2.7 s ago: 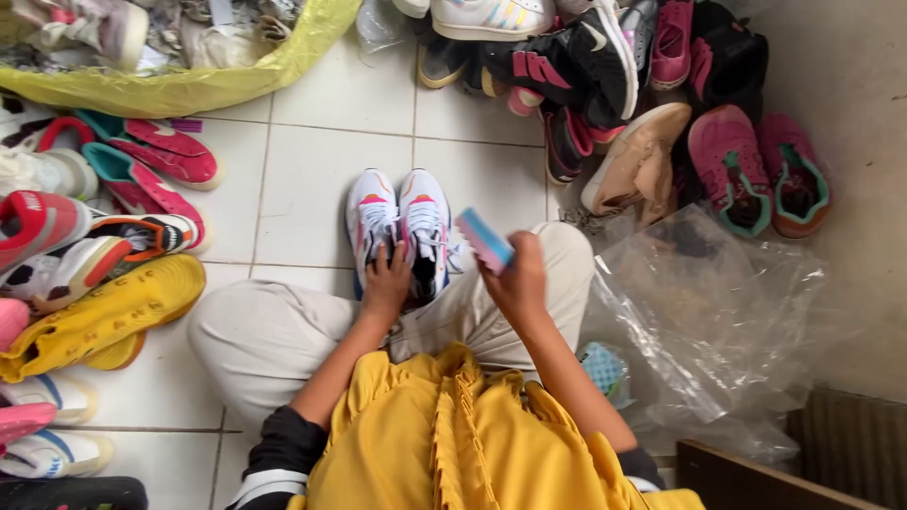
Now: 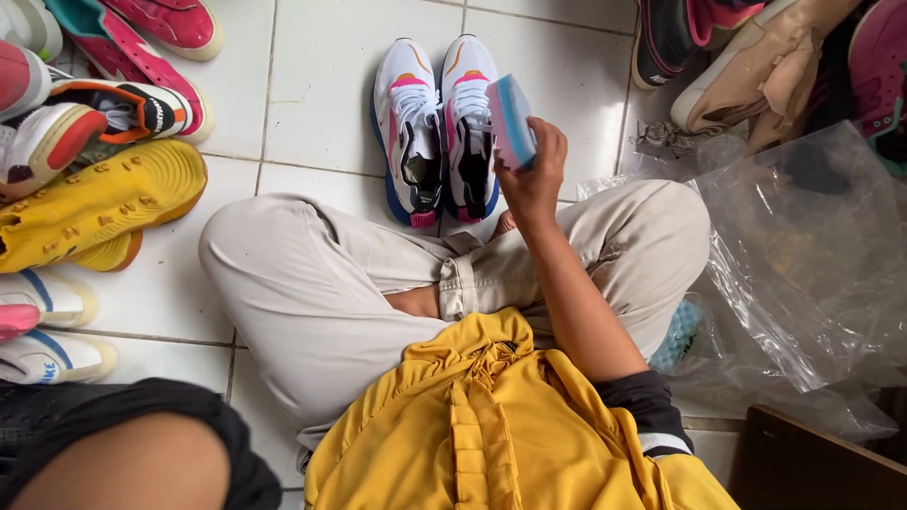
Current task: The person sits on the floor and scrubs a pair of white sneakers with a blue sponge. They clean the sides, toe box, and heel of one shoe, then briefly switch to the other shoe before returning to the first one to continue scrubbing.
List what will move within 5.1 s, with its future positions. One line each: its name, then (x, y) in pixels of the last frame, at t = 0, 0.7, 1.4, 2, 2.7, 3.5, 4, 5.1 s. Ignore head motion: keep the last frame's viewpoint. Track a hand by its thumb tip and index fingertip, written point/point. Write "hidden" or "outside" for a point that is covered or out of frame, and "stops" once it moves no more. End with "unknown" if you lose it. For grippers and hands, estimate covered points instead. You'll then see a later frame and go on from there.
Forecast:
blue and pink sponge: (512, 122) (526, 104) (512, 119) (559, 102) outside outside (527, 142) (532, 135)
white sneaker with blue sole: (408, 133) (408, 133) (408, 133) (407, 135) (381, 122) stops
right hand: (497, 154)/(528, 120) (529, 127)/(542, 88) (485, 142)/(530, 106) (573, 103)/(542, 101) (421, 19)/outside (551, 44)/outside (507, 162)/(548, 125) (509, 142)/(547, 139)

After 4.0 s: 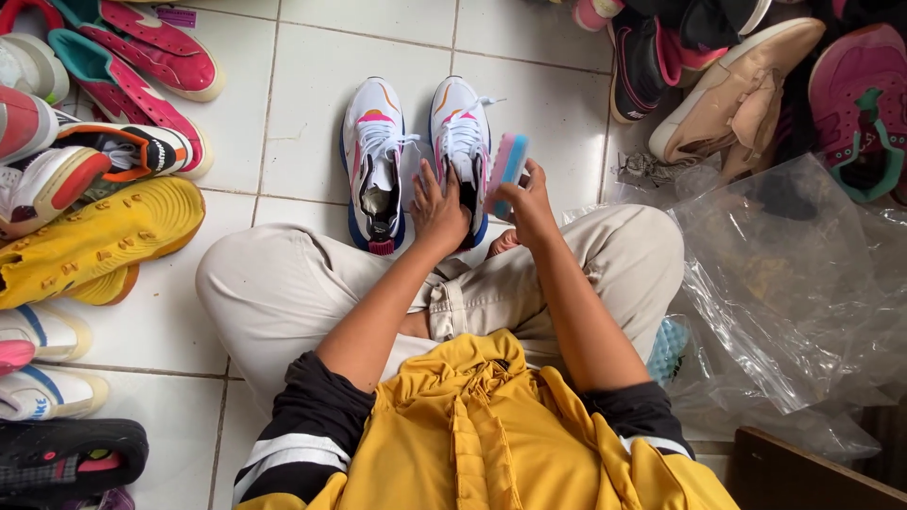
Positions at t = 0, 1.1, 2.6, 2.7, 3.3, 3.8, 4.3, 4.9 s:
blue and pink sponge: (506, 174) (511, 168) (461, 180) (483, 163) (427, 204) (457, 171) (504, 168) (431, 191)
white sneaker with blue sole: (461, 159) (459, 165) (417, 224) (421, 218) (439, 180) (416, 190) (424, 183) (423, 180)
left hand: (463, 212)/(453, 171) (468, 225)/(454, 203) (382, 218)/(366, 212) (382, 214)/(365, 205) (397, 201)/(383, 174) (385, 183)/(377, 179) (377, 188)/(375, 190) (377, 182)/(376, 186)
right hand: (488, 194)/(526, 159) (489, 175)/(526, 171) (452, 211)/(488, 152) (466, 196)/(511, 142) (421, 243)/(442, 173) (451, 202)/(474, 146) (486, 182)/(523, 153) (434, 225)/(441, 177)

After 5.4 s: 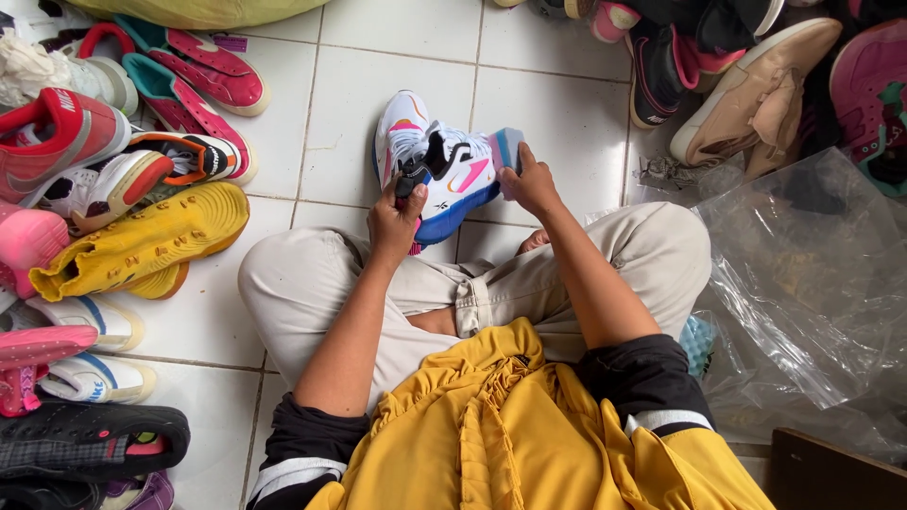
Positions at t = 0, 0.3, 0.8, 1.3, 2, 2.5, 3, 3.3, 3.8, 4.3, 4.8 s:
blue and pink sponge: (507, 156) (529, 154) (480, 167) (510, 162) (482, 165) (513, 136) (474, 154) (503, 122) (538, 125) (575, 134) (499, 160)
white sneaker with blue sole: (453, 181) (454, 184) (447, 185) (468, 188) (475, 165) (480, 170) (473, 167) (471, 167) (474, 155) (479, 174) (465, 185)
left hand: (422, 182)/(410, 171) (424, 189)/(411, 173) (425, 185)/(412, 168) (463, 232)/(448, 172) (477, 218)/(488, 213) (465, 215)/(486, 200) (458, 204)/(475, 191) (458, 208)/(474, 192) (456, 197)/(469, 180) (451, 193)/(428, 180) (454, 190)/(426, 186)
right hand: (496, 170)/(518, 143) (517, 166)/(540, 148) (483, 200)/(494, 155) (511, 167)/(526, 150) (489, 198)/(490, 150) (512, 155)/(530, 128) (492, 174)/(496, 130) (506, 149)/(514, 113) (526, 142)/(551, 117) (553, 168)/(601, 119) (499, 193)/(515, 142)

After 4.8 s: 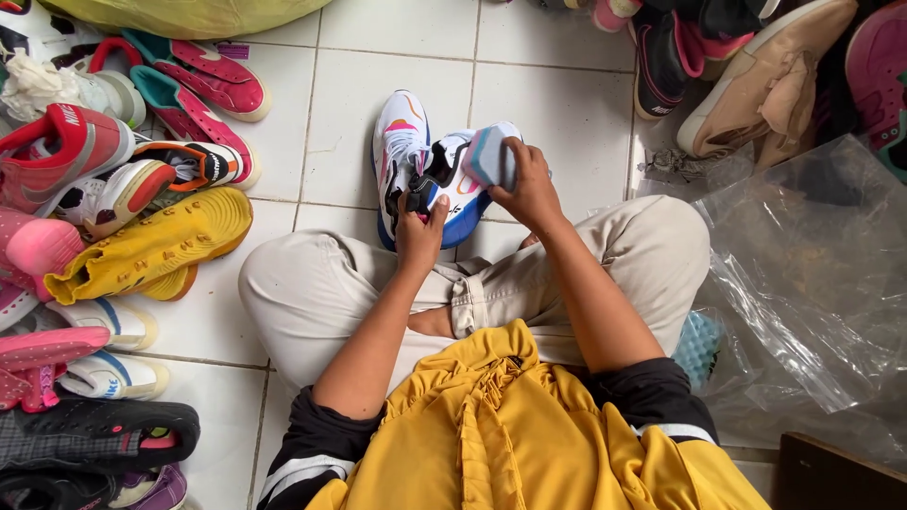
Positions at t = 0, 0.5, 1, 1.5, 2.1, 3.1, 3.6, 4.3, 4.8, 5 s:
blue and pink sponge: (492, 157) (522, 161) (517, 169) (505, 143) (498, 162) (458, 182) (490, 157) (427, 224) (495, 151) (509, 154)
white sneaker with blue sole: (456, 184) (477, 193) (487, 196) (473, 178) (473, 178) (447, 187) (437, 185) (444, 174) (438, 184) (442, 186)
white sneaker with blue sole: (401, 164) (401, 164) (401, 164) (407, 172) (384, 164) (381, 155) stops
left hand: (444, 190)/(419, 186) (474, 223)/(445, 207) (466, 254)/(459, 213) (405, 200)/(387, 186) (386, 188)/(367, 167) (419, 205)/(396, 193) (409, 197)/(390, 190) (400, 188)/(388, 188) (412, 197)/(395, 192) (417, 202)/(400, 192)
right hand: (493, 191)/(508, 139) (511, 172)/(543, 146) (485, 214)/(540, 158) (505, 182)/(531, 130) (471, 198)/(517, 147) (460, 222)/(473, 170) (489, 186)/(496, 141) (439, 255)/(426, 212) (493, 175)/(505, 140) (504, 171)/(521, 142)

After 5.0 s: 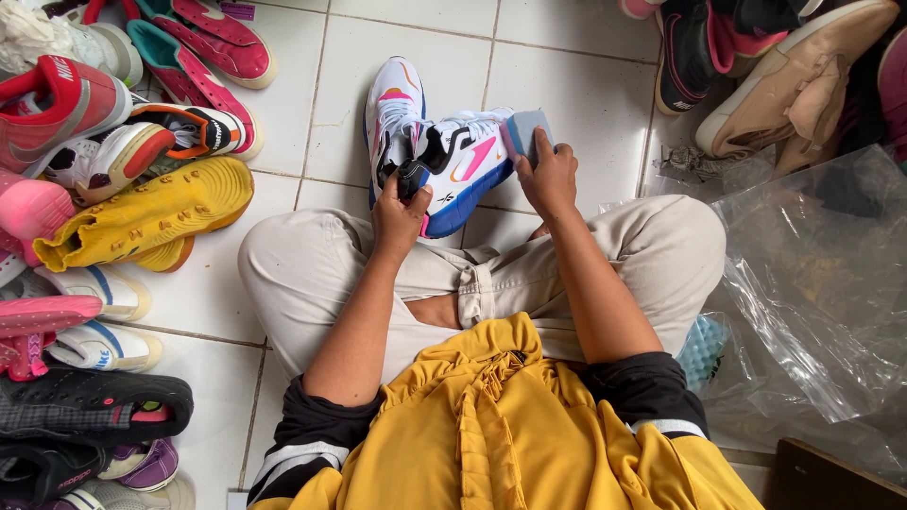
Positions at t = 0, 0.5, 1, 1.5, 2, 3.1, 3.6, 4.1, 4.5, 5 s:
blue and pink sponge: (526, 139) (449, 164) (487, 144) (521, 127) (496, 142) (510, 133) (495, 137) (500, 136) (530, 143) (532, 140)
left hand: (429, 182)/(411, 171) (428, 183)/(410, 168) (428, 180)/(409, 167) (429, 180)/(410, 164) (426, 175)/(406, 165) (426, 176)/(417, 174) (416, 166)/(413, 169) (423, 169)/(413, 168) (425, 179)/(412, 171) (454, 187)/(417, 166)
right hand: (520, 155)/(540, 127) (458, 195)/(457, 156) (494, 176)/(503, 135) (514, 147)/(541, 127) (491, 168)/(511, 140) (506, 155)/(531, 129) (488, 173)/(520, 134) (497, 165)/(520, 131) (523, 142)/(549, 143) (523, 142)/(551, 142)

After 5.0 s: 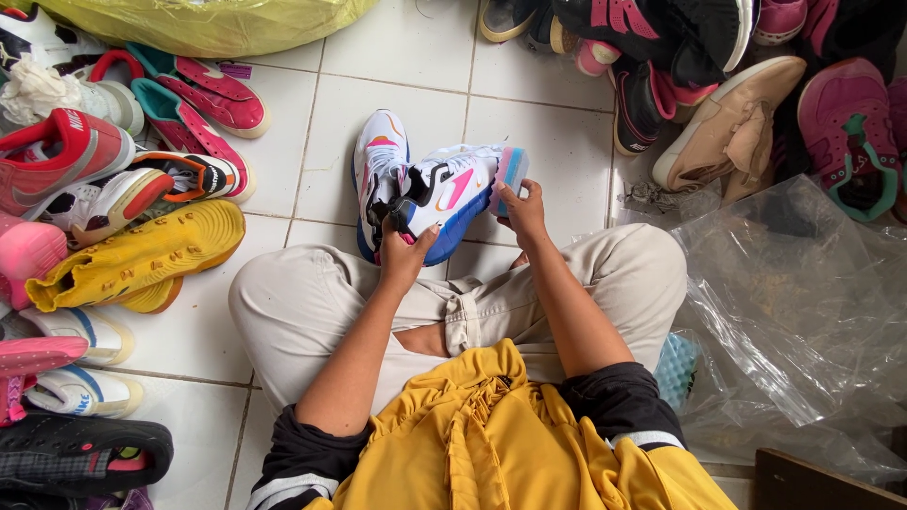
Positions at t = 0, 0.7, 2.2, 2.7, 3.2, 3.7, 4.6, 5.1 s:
blue and pink sponge: (507, 180) (515, 184) (509, 164) (444, 210) (464, 191) (489, 194) (503, 183) (505, 171)
white sneaker with blue sole: (445, 201) (453, 195) (457, 184) (448, 178) (436, 195) (439, 211) stops
left hand: (438, 222)/(403, 204) (444, 251)/(454, 217) (425, 238)/(449, 192) (436, 217)/(403, 173) (440, 214)/(411, 187) (439, 227)/(405, 188) (435, 221)/(409, 194) (431, 223)/(405, 203)
right hand: (499, 182)/(525, 182) (506, 185)/(531, 183) (504, 174)/(527, 160) (446, 238)/(459, 193) (468, 222)/(478, 178) (483, 203)/(507, 184) (491, 192)/(521, 178) (495, 182)/(530, 162)

